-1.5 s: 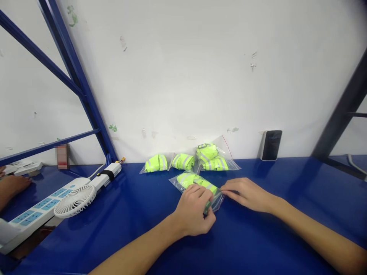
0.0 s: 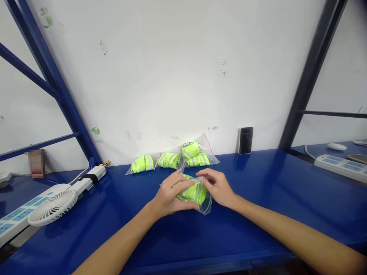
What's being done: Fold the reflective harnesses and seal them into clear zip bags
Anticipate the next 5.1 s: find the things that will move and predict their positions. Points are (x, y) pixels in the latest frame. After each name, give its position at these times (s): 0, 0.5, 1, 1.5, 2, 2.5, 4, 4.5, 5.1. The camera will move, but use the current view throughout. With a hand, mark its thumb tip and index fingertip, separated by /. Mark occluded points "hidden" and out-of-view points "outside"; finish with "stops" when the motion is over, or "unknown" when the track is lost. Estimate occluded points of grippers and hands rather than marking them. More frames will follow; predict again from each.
clear zip bag with neon yellow reflective harness: (190, 191) (193, 182) (186, 178) (183, 179) (183, 179) (185, 178) (185, 178) (181, 183) (184, 180)
left hand: (197, 205)/(194, 185) (190, 187)/(192, 182) (187, 183)/(190, 182) (186, 183)/(188, 182) (186, 181)/(188, 182) (188, 182)/(189, 182) (188, 185)/(190, 184) (170, 164)/(171, 163) (173, 167)/(174, 166)
right hand: (200, 178)/(196, 177) (202, 173)/(198, 173) (193, 184)/(193, 184) (192, 184)/(191, 185) (193, 183)/(191, 185) (195, 184)/(193, 186) (195, 186)/(195, 186) (204, 172)/(201, 168) (202, 169)/(202, 168)

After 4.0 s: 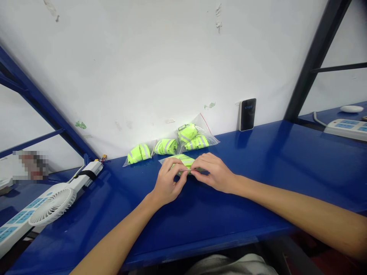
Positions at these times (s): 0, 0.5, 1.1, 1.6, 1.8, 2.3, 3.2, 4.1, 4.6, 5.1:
clear zip bag with neon yellow reflective harness: (181, 164) (178, 170) (179, 168) (194, 160) (193, 161) (194, 164) (195, 163) (199, 164) (201, 160) (208, 156)
left hand: (185, 171)/(187, 171) (162, 151)/(164, 151) (164, 155)/(165, 154) (192, 146)/(194, 146) (199, 146)/(196, 150) (197, 147)/(199, 153) (202, 150)/(200, 152) (206, 151)/(202, 153) (201, 145)/(198, 150) (195, 141)/(187, 146)
right hand: (192, 172)/(192, 172) (200, 156)/(197, 152) (198, 153)/(198, 152) (205, 143)/(207, 143) (204, 143)/(206, 143) (204, 148)/(206, 148) (206, 149)/(207, 149) (213, 149)/(214, 151) (218, 143)/(218, 145) (223, 138)/(224, 141)

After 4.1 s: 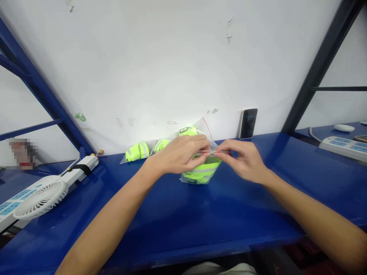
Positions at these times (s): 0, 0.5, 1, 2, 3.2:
clear zip bag with neon yellow reflective harness: (201, 167) (203, 164) (210, 160) (192, 170) (189, 168)
left hand: (210, 155)/(205, 157) (205, 149)/(201, 153) (198, 144)/(190, 149) (170, 172)/(174, 170) (173, 168)/(170, 177)
right hand: (216, 154)/(216, 156) (221, 148)/(221, 151) (227, 144)/(226, 146) (196, 189)/(188, 181) (198, 174)/(192, 158)

